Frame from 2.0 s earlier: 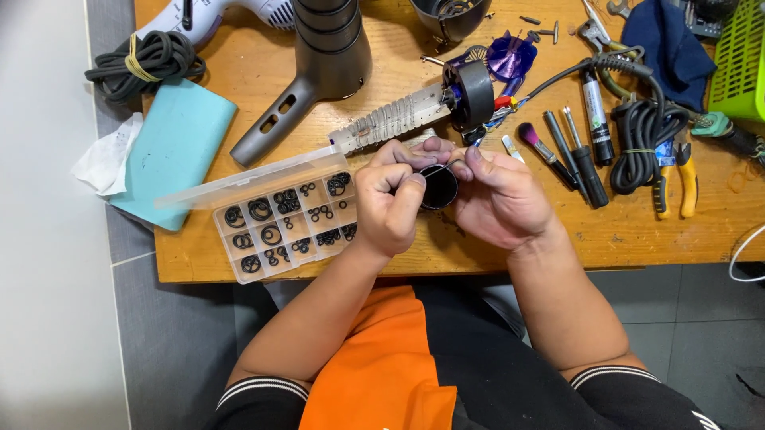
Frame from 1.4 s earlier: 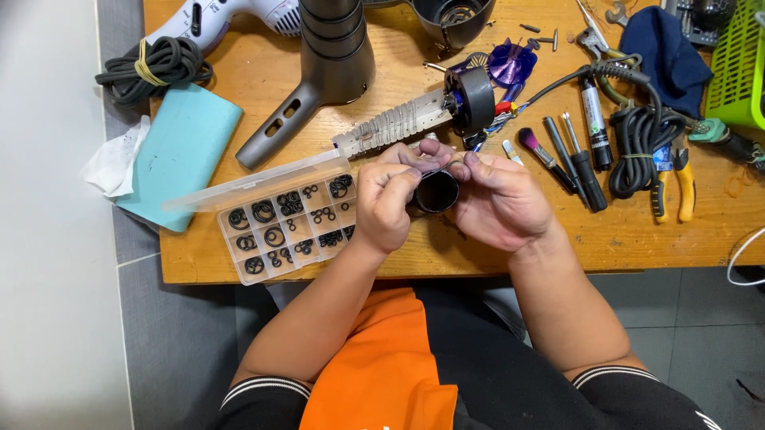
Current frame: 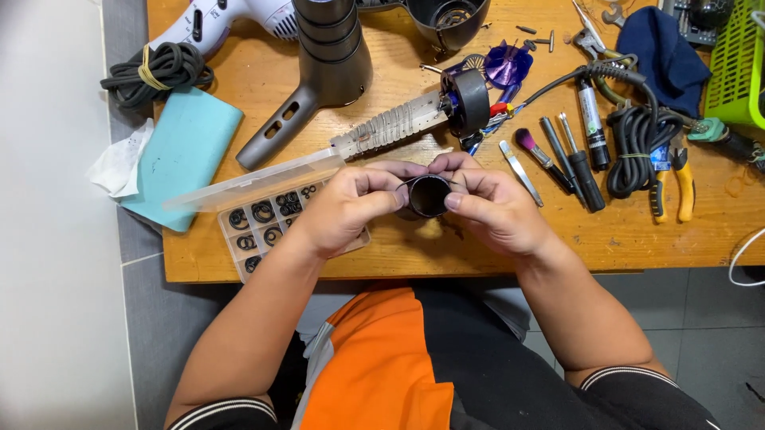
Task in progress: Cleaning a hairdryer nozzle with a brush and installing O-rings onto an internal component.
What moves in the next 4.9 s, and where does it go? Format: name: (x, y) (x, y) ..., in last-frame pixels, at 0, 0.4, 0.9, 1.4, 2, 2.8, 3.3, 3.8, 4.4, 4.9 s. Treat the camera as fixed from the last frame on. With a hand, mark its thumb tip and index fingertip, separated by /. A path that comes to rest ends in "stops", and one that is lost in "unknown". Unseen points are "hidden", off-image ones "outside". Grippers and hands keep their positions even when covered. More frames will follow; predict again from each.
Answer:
black tapered plastic tube: (427, 197) (427, 198) (427, 199) (433, 198) (434, 200) (423, 201) (405, 226) (425, 211) (439, 207) (432, 203)
black rubber O-ring: (430, 177) (429, 178) (430, 176) (448, 175) (450, 180) (395, 174) (372, 183) (424, 209) (439, 206) (432, 201)
left hand: (407, 205)/(414, 207) (408, 201)/(415, 200) (397, 191)/(391, 197) (451, 220)/(444, 169) (451, 223)/(439, 171) (388, 193)/(393, 142) (353, 197)/(384, 150) (442, 242)/(431, 184) (446, 231)/(435, 174) (431, 234)/(428, 162)
right hand: (450, 201)/(470, 210) (449, 201)/(470, 211) (448, 202)/(468, 212) (465, 186)/(467, 210) (470, 177)/(455, 198) (510, 385)/(484, 368) outside (483, 224)/(489, 208) (451, 222)/(452, 178) (448, 234)/(450, 175)

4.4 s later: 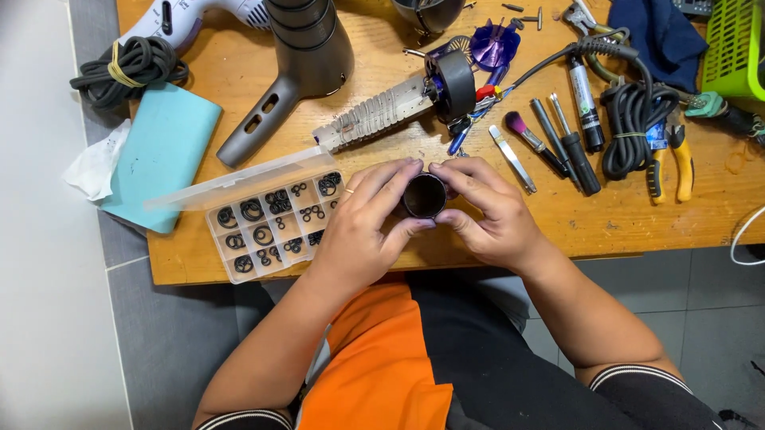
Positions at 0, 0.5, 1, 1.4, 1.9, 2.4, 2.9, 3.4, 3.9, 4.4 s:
left hand: (431, 220)/(417, 161) (416, 225)/(409, 150) (409, 226)/(410, 172) (409, 226)/(418, 165) (402, 223)/(406, 170) (401, 220)/(407, 169) (400, 220)/(412, 165) (399, 220)/(409, 168) (386, 212)/(397, 170) (392, 222)/(395, 166)
right hand: (436, 211)/(435, 166) (433, 223)/(432, 162) (426, 213)/(423, 170) (426, 214)/(423, 167) (424, 222)/(425, 165) (419, 212)/(421, 168) (414, 214)/(417, 168) (415, 215)/(419, 171) (414, 219)/(418, 177) (416, 217)/(423, 177)

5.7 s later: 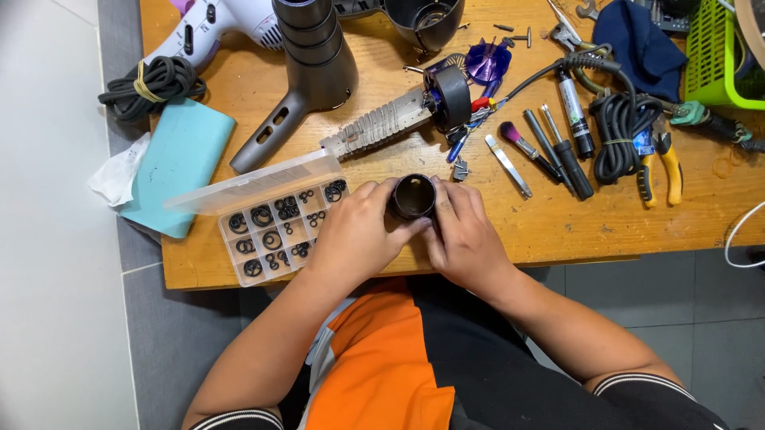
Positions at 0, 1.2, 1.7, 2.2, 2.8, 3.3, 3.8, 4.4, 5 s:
black tapered plastic tube: (414, 197) (460, 220) (455, 232) (455, 226) (456, 198) (462, 203) (461, 204) (456, 213) (447, 205)
left hand: (423, 225)/(396, 185) (433, 258)/(432, 209) (430, 239)/(431, 208) (455, 268)/(448, 199) (423, 215)/(427, 191) (430, 211)/(433, 194) (452, 246)/(446, 184) (459, 255)/(438, 212) (451, 229)/(455, 195)
right hand: (420, 220)/(431, 179) (492, 267)/(469, 170) (461, 259)/(440, 192) (464, 242)/(438, 186) (481, 178)/(449, 168) (475, 191)/(452, 135) (487, 180)/(448, 138) (460, 239)/(443, 146) (469, 223)/(479, 181)

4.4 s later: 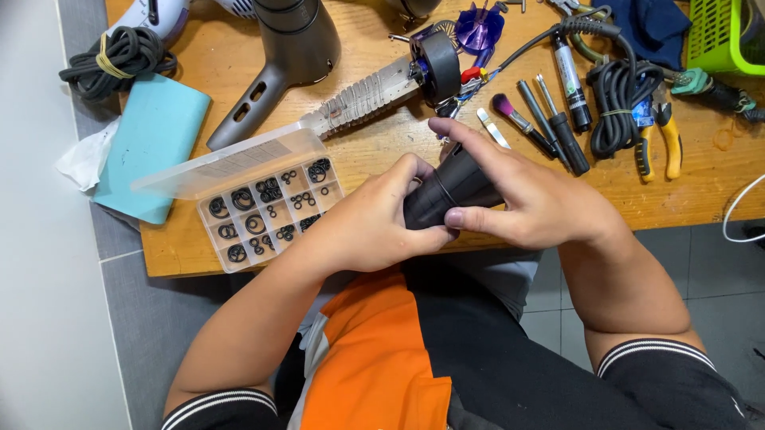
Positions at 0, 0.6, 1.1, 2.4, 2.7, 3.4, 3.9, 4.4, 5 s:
black tapered plastic tube: (447, 191) (437, 182) (436, 185) (429, 190) (428, 192) (434, 202) (447, 185) (389, 198) (409, 177)
black rubber O-ring: (445, 189) (437, 181) (437, 179) (436, 185) (436, 190) (423, 202) (467, 184) (433, 183) (395, 182)
left hand: (451, 235)/(429, 191) (441, 208)/(446, 172) (426, 176)/(458, 187) (429, 175)/(445, 196) (428, 181)/(447, 199) (426, 233)/(432, 167) (412, 212)/(401, 163) (394, 224)/(378, 172) (299, 281)/(289, 264)
right hand: (451, 218)/(432, 119) (461, 201)/(471, 156) (465, 180)/(451, 133) (459, 180)/(458, 143) (459, 185)/(457, 149) (448, 245)/(473, 143) (451, 217)/(475, 151) (408, 231)/(419, 164) (416, 203)/(448, 139)

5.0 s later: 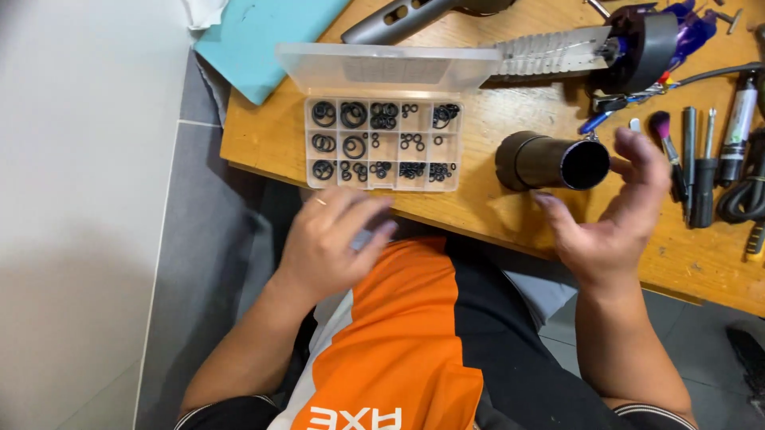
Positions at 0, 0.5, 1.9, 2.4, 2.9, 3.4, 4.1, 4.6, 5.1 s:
black rubber O-ring: (354, 147) (354, 147) (365, 142) (427, 209) (441, 196) (437, 196) (441, 193) (464, 227) (566, 241)
black rubber O-ring: (353, 115) (353, 115) (353, 115) (353, 115) (353, 115) (356, 104) (360, 86) (418, 112) (519, 126)
left hand: (393, 224)/(389, 202) (375, 189)/(360, 145) (362, 162)/(362, 150) (411, 214)/(424, 218) (333, 154)/(334, 136) (349, 118)/(365, 107) (353, 101)/(364, 90) (401, 117)/(421, 111) (500, 129)/(487, 135)
right hand: (547, 192)/(633, 139) (573, 280)/(583, 276) (478, 248)/(477, 243) (435, 221)/(425, 218) (442, 198)/(436, 198) (437, 202)/(435, 205) (445, 192)/(438, 194) (464, 225)/(456, 224) (569, 236)/(550, 235)

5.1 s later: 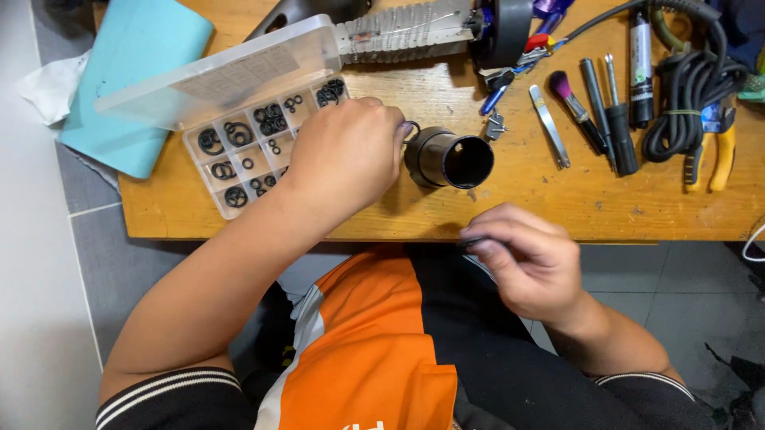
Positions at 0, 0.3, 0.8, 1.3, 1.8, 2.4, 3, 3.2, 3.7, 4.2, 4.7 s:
black tapered plastic tube: (449, 159) (449, 159) (449, 159) (458, 160) (460, 163) (462, 161) (459, 161) (461, 165) (463, 171) stops
black rubber O-ring: (475, 241) (514, 203) (476, 245) (472, 192) (468, 180) (468, 178) (471, 182) (471, 186) (473, 189) (472, 190) (477, 200)
black-handled screwdriver: (619, 122) (619, 122) (619, 122) (619, 122) (619, 122) (619, 122) (619, 122) (619, 122) (619, 122) (624, 123) (720, 259)
left hand: (394, 137)/(387, 144) (390, 122)/(380, 113) (468, 256)/(467, 248) (460, 194)/(456, 194) (444, 183)/(440, 190) (450, 182)/(438, 182) (453, 185)/(458, 182) (454, 186)/(458, 180) (465, 198)/(466, 182) (465, 199)/(460, 181) (467, 200)/(457, 147)
right hand: (475, 236)/(460, 237) (526, 198)/(505, 215) (484, 253)/(481, 241) (490, 192)/(492, 189) (494, 177)/(494, 189) (485, 180)/(500, 180) (484, 188)/(477, 184) (478, 194)/(474, 187) (484, 203)/(481, 189) (618, 163)/(639, 136) outside

